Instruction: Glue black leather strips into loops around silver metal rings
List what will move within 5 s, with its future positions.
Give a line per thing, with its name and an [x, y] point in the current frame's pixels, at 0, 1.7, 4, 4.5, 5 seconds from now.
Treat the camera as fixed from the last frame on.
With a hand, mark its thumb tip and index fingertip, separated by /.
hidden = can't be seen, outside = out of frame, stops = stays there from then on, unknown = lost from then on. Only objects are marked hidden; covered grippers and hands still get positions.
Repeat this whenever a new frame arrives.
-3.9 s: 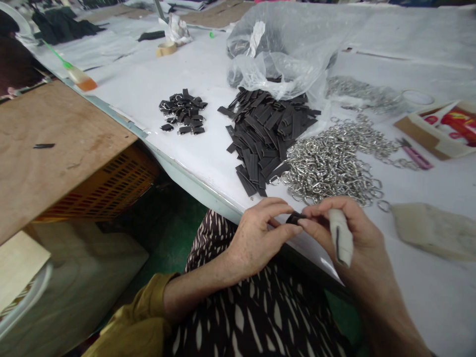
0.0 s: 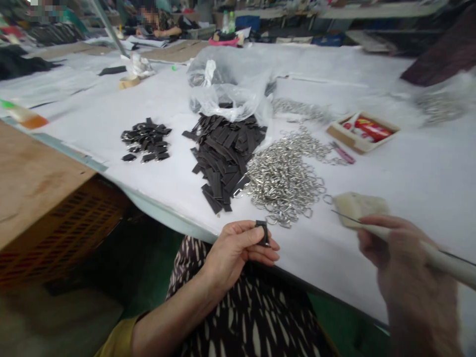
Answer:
black leather loop with metal ring: [262, 232] [288, 229] [215, 221] [171, 154] [167, 150]
white-handled glue applicator: [420, 252] [405, 246] hidden [254, 226] [239, 216]
left hand: [270, 228]/[270, 240] [298, 231]/[302, 238] [209, 223]/[218, 230] [167, 159]/[163, 154] [234, 182]/[241, 188]
right hand: [385, 224]/[364, 222] [374, 229]/[371, 237] unknown

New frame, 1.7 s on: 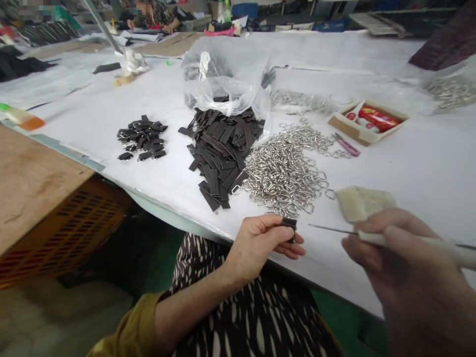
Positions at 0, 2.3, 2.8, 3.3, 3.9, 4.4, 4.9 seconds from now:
black leather loop with metal ring: [289, 227] [213, 220] [167, 152] [163, 148] stops
white-handled glue applicator: [416, 246] hidden [253, 224] [238, 213] [240, 216] [242, 214] [284, 209]
flat black leather strip: hidden hidden hidden hidden hidden [207, 168] [224, 209]
left hand: [298, 229]/[303, 237] [205, 222]/[215, 229] [163, 158]/[159, 152] [233, 179]/[240, 185] [238, 186]/[239, 184] [211, 170]/[205, 166] [227, 212]/[233, 203]

